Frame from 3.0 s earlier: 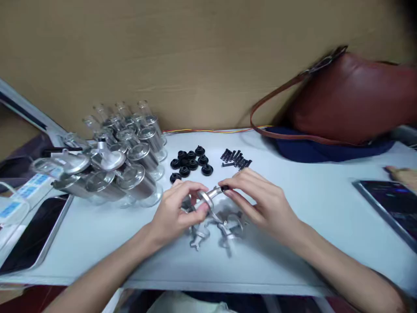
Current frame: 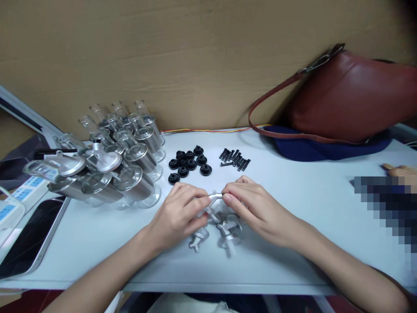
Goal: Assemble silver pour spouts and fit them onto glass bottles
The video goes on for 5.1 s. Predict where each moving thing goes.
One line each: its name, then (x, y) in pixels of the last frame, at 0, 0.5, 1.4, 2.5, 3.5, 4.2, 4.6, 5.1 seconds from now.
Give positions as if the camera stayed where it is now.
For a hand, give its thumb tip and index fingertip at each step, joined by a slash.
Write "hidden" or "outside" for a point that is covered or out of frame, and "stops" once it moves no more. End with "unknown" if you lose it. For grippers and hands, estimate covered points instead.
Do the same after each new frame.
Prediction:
silver pour spout: (211, 202) (203, 204) hidden (179, 190) stops
silver pour spout: (227, 235) (225, 237) (214, 202) (216, 204) (211, 203) (211, 204) (222, 199) (219, 202)
left hand: (204, 208)/(214, 206) (203, 203)/(207, 198) (200, 206)/(210, 206) (206, 215)/(218, 213) (207, 212)/(213, 203) (206, 214)/(212, 196) (206, 214)/(224, 197) (210, 221)/(219, 185)
right hand: (223, 194)/(232, 212) (235, 249)/(231, 219) (225, 193)/(234, 212) (221, 191)/(231, 215) (226, 195)/(224, 205) (227, 188)/(240, 214) (231, 180)/(234, 203) (232, 186)/(239, 207)

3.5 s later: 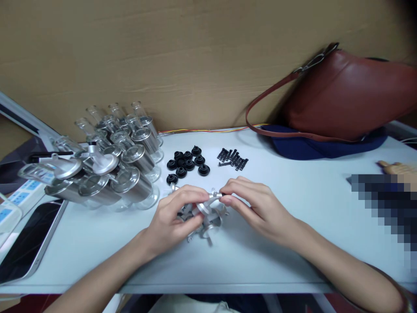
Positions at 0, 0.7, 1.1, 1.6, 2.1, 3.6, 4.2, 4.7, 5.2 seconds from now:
silver pour spout: (208, 203) (208, 204) (219, 199) (216, 203) (216, 198) (217, 188) (214, 192) (220, 198) (215, 198)
black ribbed rubber stopper: hidden hidden hidden hidden hidden (198, 186) (203, 189) (210, 199) (204, 198)
left hand: (205, 212)/(210, 204) (204, 214)/(209, 197) (204, 214)/(221, 197) (208, 222)/(216, 185) (206, 213)/(219, 185) (189, 193)/(192, 194) (196, 195)/(194, 178) (207, 206)/(205, 194) (205, 206)/(204, 197)
right hand: (223, 195)/(222, 206) (224, 188)/(237, 214) (228, 180)/(232, 203) (229, 187)/(236, 207) (219, 191)/(212, 189) (220, 188)/(225, 187) (222, 194)/(223, 194) (227, 193)/(215, 193) (219, 203)/(213, 197)

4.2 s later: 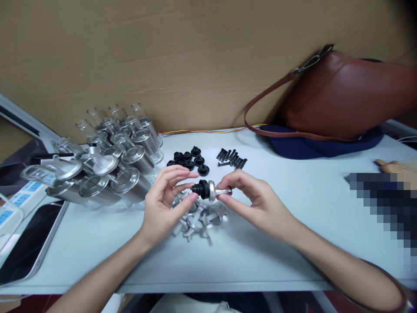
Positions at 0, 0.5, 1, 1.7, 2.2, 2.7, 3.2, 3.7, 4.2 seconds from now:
silver pour spout: (213, 191) (218, 197) (213, 197) (213, 207) (210, 202) (212, 193) (211, 194) (210, 202) (209, 207)
black ribbed rubber stopper: (202, 189) (209, 198) (204, 197) (205, 207) (201, 202) (210, 197) (211, 199) (210, 206) (209, 213)
left hand: (195, 194)/(193, 178) (206, 205)/(205, 194) (204, 205)/(203, 196) (208, 211)/(209, 207) (205, 207)/(210, 199) (202, 199)/(204, 198) (208, 207)/(204, 192) (209, 213)/(202, 197) (206, 223)/(206, 206)
right hand: (221, 193)/(222, 194) (225, 193)/(214, 192) (218, 202)/(212, 197) (214, 211)/(214, 220) (213, 205)/(213, 209) (216, 203)/(208, 189) (214, 206)/(205, 188) (215, 212)/(201, 193) (219, 217)/(212, 209)

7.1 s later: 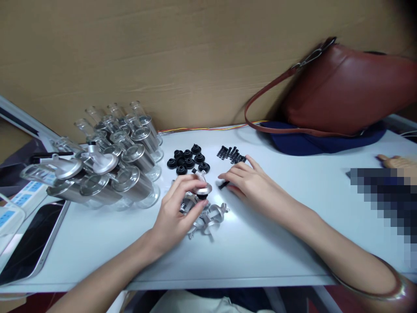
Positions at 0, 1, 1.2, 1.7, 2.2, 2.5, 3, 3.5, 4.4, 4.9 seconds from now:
silver pour spout: (202, 187) (216, 201) (216, 199) (217, 200) (216, 200) (216, 201) (219, 204) (213, 198) (217, 202) (215, 202)
black ribbed rubber stopper: (202, 197) (214, 212) (213, 210) (214, 212) (213, 211) (214, 212) (216, 215) (212, 208) (214, 213) (212, 213)
black plastic spout lever: (223, 184) (220, 176) (216, 179) (217, 180) (216, 178) (217, 180) (219, 180) (215, 179) (218, 181) (215, 183)
left hand: (203, 200)/(206, 185) (215, 218)/(225, 202) (214, 214)/(222, 199) (215, 218)/(225, 200) (214, 217)/(224, 198) (215, 219)/(224, 199) (216, 220)/(225, 203) (213, 214)/(220, 196) (215, 219)/(224, 200) (212, 219)/(219, 198)
right hand: (229, 182)/(221, 184) (230, 178)/(231, 185) (226, 185)/(230, 193) (226, 187)/(232, 195) (225, 187)/(231, 193) (225, 187)/(231, 194) (227, 183)/(236, 190) (224, 185)/(229, 191) (220, 195)/(222, 186) (218, 213)/(213, 188)

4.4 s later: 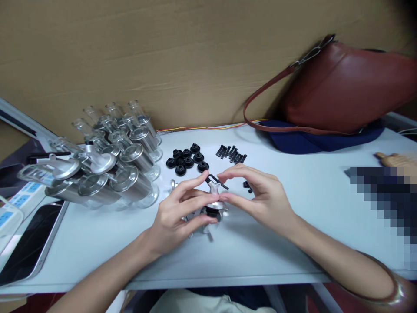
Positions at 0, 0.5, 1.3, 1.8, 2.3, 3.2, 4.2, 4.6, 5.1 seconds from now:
silver pour spout: (215, 201) (213, 201) (211, 199) (211, 198) (209, 193) (218, 203) (218, 212) (218, 207) (212, 196)
black ribbed rubber stopper: (212, 212) (211, 212) (210, 211) (211, 211) (211, 203) (223, 214) (221, 222) (220, 219) (214, 201)
black plastic spout lever: (216, 180) (213, 182) (209, 180) (209, 181) (207, 177) (210, 185) (210, 193) (213, 190) hidden
left hand: (213, 218)/(222, 199) (211, 218)/(217, 197) (210, 216)/(215, 195) (213, 219)/(216, 193) (209, 210)/(214, 189) (210, 214)/(213, 196) (210, 219)/(205, 219) (209, 214)/(212, 209) (206, 201)/(205, 193)
right hand: (218, 194)/(220, 185) (216, 212)/(211, 187) (216, 206)/(214, 191) (219, 206)/(218, 200) (220, 195)/(223, 208) (214, 213)/(220, 207) (208, 222)/(226, 214) (217, 223)/(233, 212) (218, 209)/(212, 191)

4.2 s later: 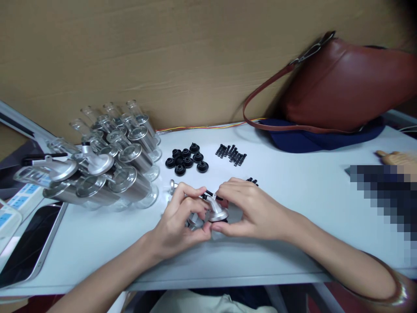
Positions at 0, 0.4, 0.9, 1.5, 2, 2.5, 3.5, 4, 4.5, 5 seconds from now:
silver pour spout: (218, 212) (217, 208) (211, 196) (210, 198) (205, 195) (206, 193) (229, 190) (258, 186) hidden hidden
black ribbed rubber stopper: (220, 223) (219, 220) (213, 202) (211, 204) (209, 202) (209, 201) (224, 201) (250, 203) hidden hidden
black plastic spout lever: (210, 194) (212, 190) hidden hidden (201, 181) (199, 179) (233, 169) (269, 163) hidden (374, 216)
glass bottle with steel sleeve: (65, 193) (65, 193) (65, 193) (65, 193) (65, 193) (65, 193) (65, 193) (53, 238) outside (285, 247)
left hand: (209, 219)/(204, 220) (209, 215)/(211, 210) (205, 202)/(204, 194) (209, 212)/(202, 195) (206, 205)/(200, 189) (205, 208)/(204, 194) outside outside unknown
right hand: (208, 223)/(226, 214) (217, 224)/(233, 213) (218, 210)/(211, 191) (218, 209)/(204, 196) (217, 204)/(201, 185) (217, 203)/(207, 191) (226, 201)/(213, 193) (248, 202)/(236, 193) unknown

